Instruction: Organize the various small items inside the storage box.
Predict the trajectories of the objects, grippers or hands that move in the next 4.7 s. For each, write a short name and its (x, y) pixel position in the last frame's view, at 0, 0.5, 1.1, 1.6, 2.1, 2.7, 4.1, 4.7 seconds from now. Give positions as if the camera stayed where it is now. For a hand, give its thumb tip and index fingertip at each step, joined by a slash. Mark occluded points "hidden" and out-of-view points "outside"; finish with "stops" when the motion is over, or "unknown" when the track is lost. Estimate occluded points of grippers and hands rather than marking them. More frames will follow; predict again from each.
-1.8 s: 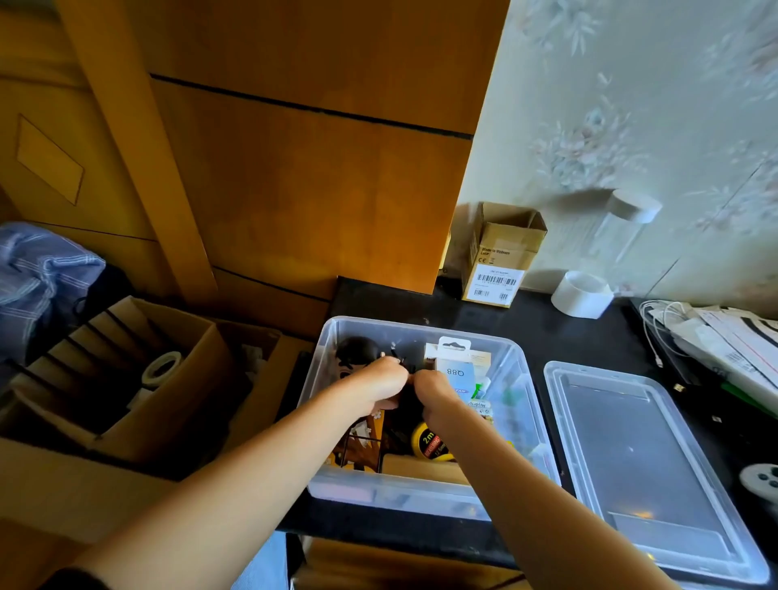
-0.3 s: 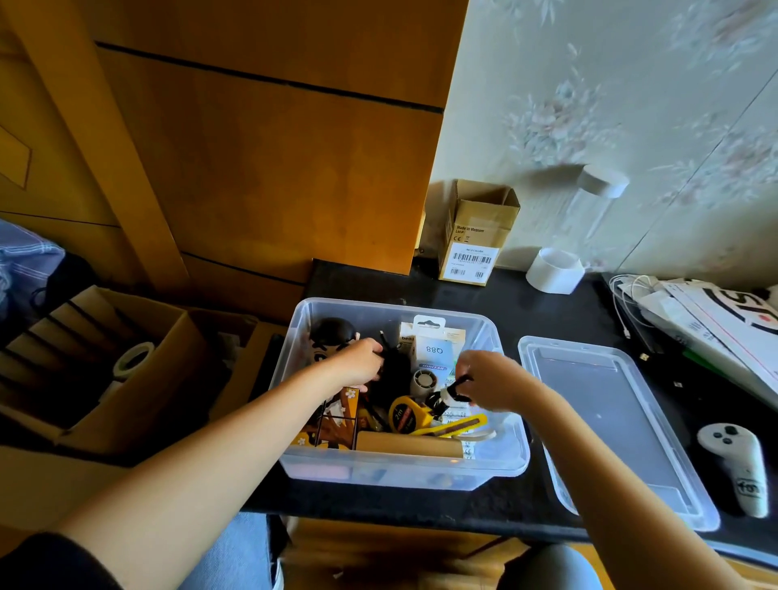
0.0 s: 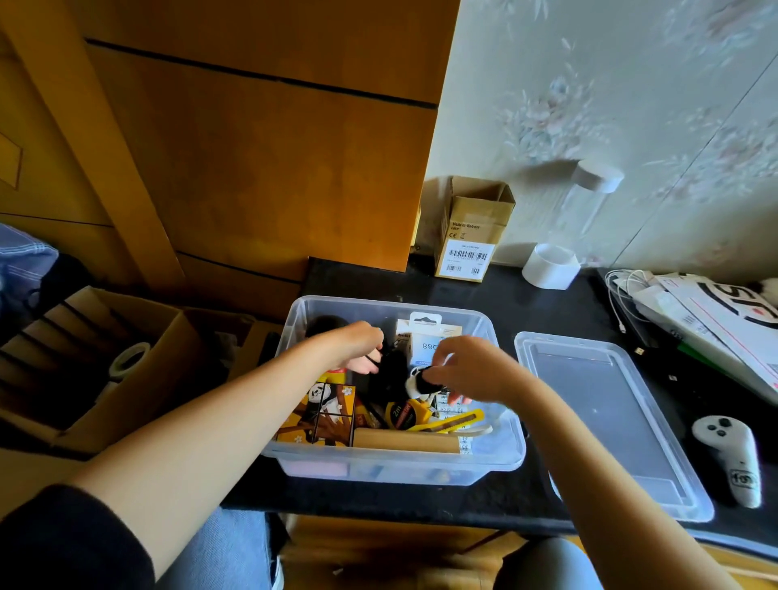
bundled black cable: (427, 381) (365, 374) (364, 365) (388, 369) (388, 369) (388, 369) (364, 356) (366, 353)
left hand: (375, 343)/(380, 351) (387, 316)/(384, 343) (381, 304)/(384, 334) (382, 329)/(391, 348) (375, 368)/(392, 360) (367, 360)/(386, 364) (348, 331)/(375, 331) (351, 338)/(376, 332)
right hand: (426, 371)/(432, 376) (370, 371)/(366, 357) (377, 370)/(370, 367) (414, 360)/(419, 375) (412, 399)/(431, 402) (385, 399)/(400, 405) (368, 377)/(376, 368) (395, 351)/(393, 367)

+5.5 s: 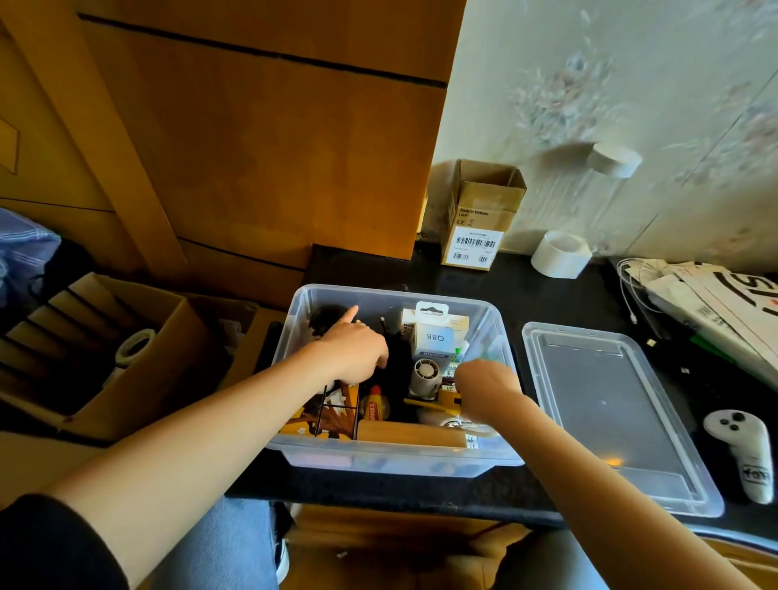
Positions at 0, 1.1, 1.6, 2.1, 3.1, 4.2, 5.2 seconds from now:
yellow tape measure: (452, 397) (457, 391) (459, 388) (459, 411) stops
yellow utility knife: (432, 405) (449, 409) (401, 360) (382, 335) (337, 313) (455, 322) (467, 317)
yellow lip balm tube with red cap: (374, 404) (374, 404) (374, 404) (374, 404) (408, 374) (451, 369) (458, 361)
left hand: (371, 353)/(392, 359) (429, 411)/(429, 406) (406, 367)/(397, 378) (383, 328)/(379, 354) (374, 306)/(373, 333) (375, 392)/(387, 396) (404, 430)/(404, 414)
right hand: (467, 396)/(470, 399) (462, 385)/(458, 366) (468, 378)/(470, 367) (431, 382)/(441, 393) (411, 379)/(429, 376) (435, 367)/(442, 377) (434, 356)/(452, 378)

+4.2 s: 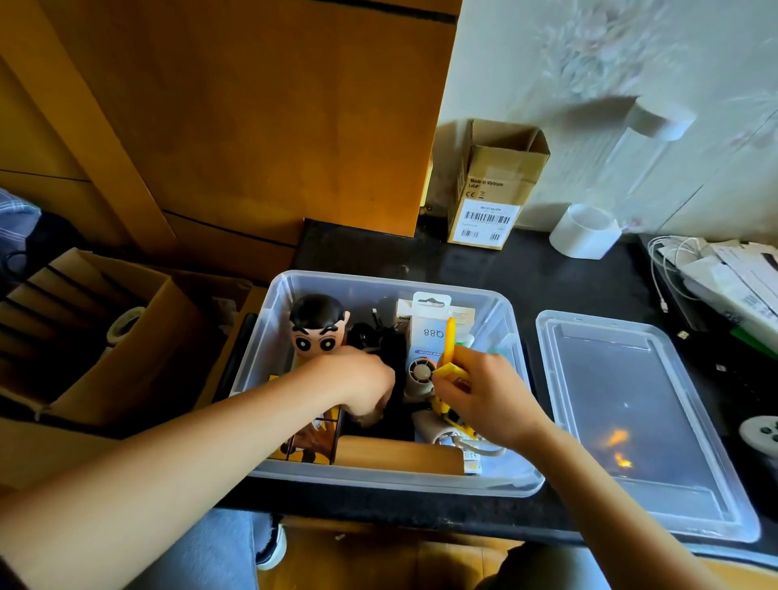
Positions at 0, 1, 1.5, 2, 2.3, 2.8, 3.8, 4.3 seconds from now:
yellow tape measure: (455, 416) (455, 416) (455, 416) (455, 416) (455, 416) (464, 417) (402, 349) (384, 372)
yellow utility knife: (447, 353) (451, 355) (450, 356) (450, 357) (458, 350) (490, 341) (480, 341) (461, 347)
yellow lip balm tube with red cap: (451, 373) (460, 367) (462, 370) (460, 369) (467, 362) (506, 336) hidden hidden
black computer mouse: (391, 420) (398, 421) (372, 401) (372, 401) (376, 404) (373, 404) (367, 406) (367, 406)
left hand: (365, 394)/(380, 396) (398, 436)/(399, 415) (373, 415)/(386, 394) (368, 403)/(373, 379) (376, 419)/(380, 382) (463, 408)/(445, 394) (401, 335)/(408, 337) (387, 374)/(394, 345)
right hand: (432, 372)/(441, 383) (431, 360)/(451, 388) (432, 361)/(453, 395) (429, 361)/(441, 384) (438, 353)/(456, 384) (476, 317)/(470, 355) (454, 339)/(458, 356) (436, 356)/(443, 367)

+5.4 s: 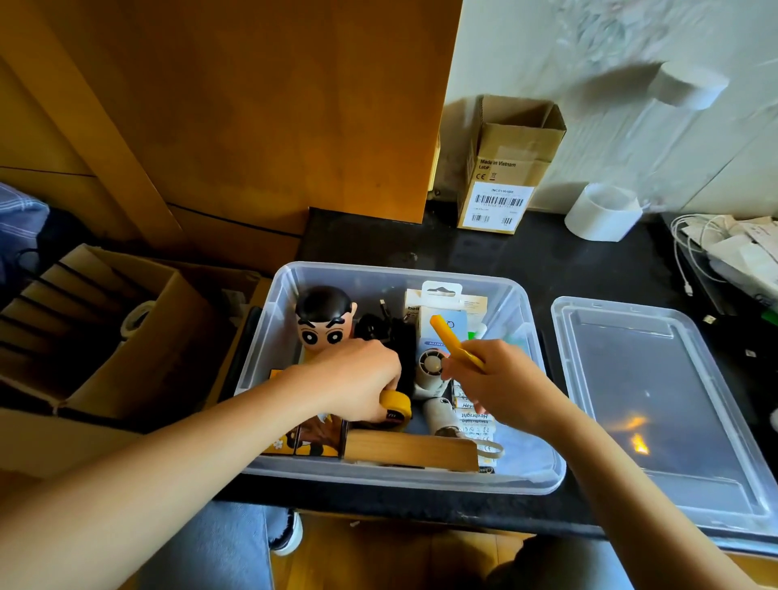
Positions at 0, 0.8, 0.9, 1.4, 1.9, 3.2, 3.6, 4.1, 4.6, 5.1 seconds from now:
yellow tape measure: (391, 406) (392, 419) (393, 421) (382, 421) stops
yellow utility knife: (459, 349) (445, 383) (441, 377) (423, 387) (385, 319) (433, 352) (427, 390) (440, 381) (427, 374) (424, 357)
yellow lip balm tube with red cap: hidden (449, 363) (451, 359) (443, 364) (463, 365) (492, 362) hidden hidden hidden hidden
wooden picture frame: (411, 450) (411, 450) (411, 450) (411, 450) (411, 450) (408, 426) (410, 447) stops
white handheld fan with strap: (433, 394) (433, 394) (433, 394) (433, 394) (433, 394) (439, 379) (439, 397) (441, 398) (437, 396) (434, 401)
left hand: (389, 403)/(379, 399) (392, 407)/(379, 401) (390, 403)/(385, 399) (427, 404)/(419, 396) (397, 327)/(398, 334) (450, 388)/(445, 370) (434, 429)/(428, 389) (452, 417)/(435, 377) (435, 401)/(418, 394) (436, 364)/(427, 367)
right hand: (439, 356)/(447, 377) (417, 357)/(431, 388) (419, 359)/(439, 388) (410, 368)/(430, 391) (456, 321)/(446, 359) (458, 362)/(461, 361) (471, 349)/(487, 351) (474, 376)/(496, 362) (437, 396)/(444, 378) (433, 397)/(440, 376)

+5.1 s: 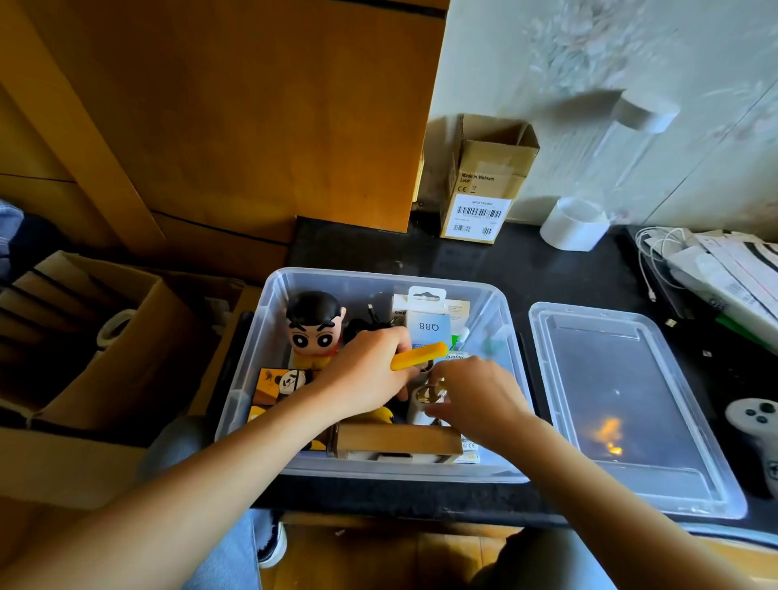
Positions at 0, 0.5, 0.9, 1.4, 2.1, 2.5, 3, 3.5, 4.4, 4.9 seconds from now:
yellow utility knife: (411, 358) (418, 358) (417, 352) (413, 363) (422, 354) (421, 355) (417, 358) (418, 332) (494, 389) (469, 417)
yellow lip balm tube with red cap: hidden hidden hidden (456, 416) (449, 406) (431, 408) stops
left hand: (422, 364)/(414, 367) (425, 391)/(410, 377) (426, 385)/(412, 375) (419, 390)/(404, 380) (422, 366)/(405, 378) (424, 370)/(406, 375) (430, 373)/(419, 367) (444, 338)/(424, 339) (408, 411)/(411, 417) (398, 448)/(404, 428)
right hand: (420, 396)/(426, 377) (421, 401)/(433, 359) (425, 424)/(440, 367) (433, 414)/(410, 418) (449, 396)/(448, 407) (436, 405)/(437, 403) (446, 378)/(441, 378) (448, 345)/(439, 344) (478, 337)/(483, 311) (466, 380)/(457, 363)

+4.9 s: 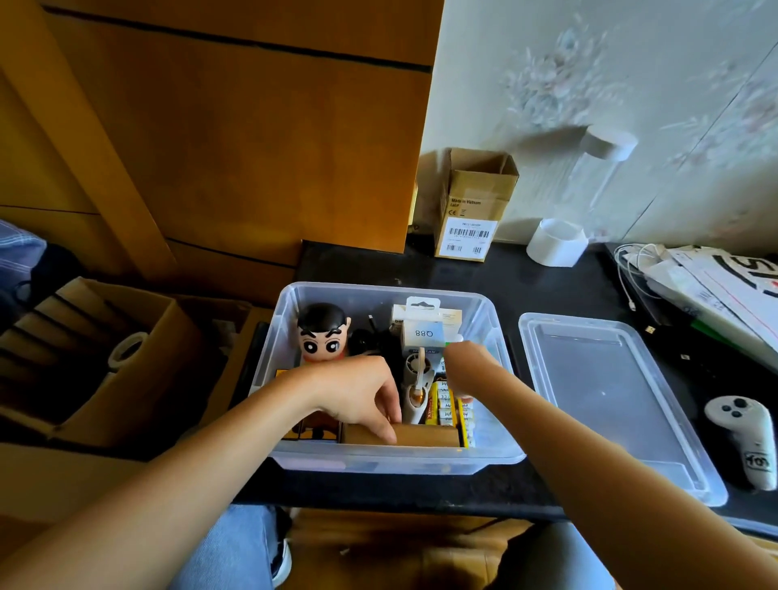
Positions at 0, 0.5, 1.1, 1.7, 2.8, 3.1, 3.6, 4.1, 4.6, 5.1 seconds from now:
left hand: (401, 436)/(406, 421) (401, 434)/(406, 421) (433, 405)/(408, 405) (428, 392)/(401, 405) (427, 412)/(425, 395) (423, 406)/(415, 388) (417, 405)/(409, 387) (313, 321)/(319, 300) (272, 352)/(261, 333) (292, 333)/(286, 325)
right hand: (461, 381)/(453, 367) (445, 396)/(441, 381) (441, 379)/(431, 391) (450, 360)/(446, 362) (435, 402)/(425, 398) (433, 417)/(438, 403) (448, 393)/(440, 391) (492, 354)/(487, 326) (504, 372)/(502, 355) (519, 360)/(509, 347)

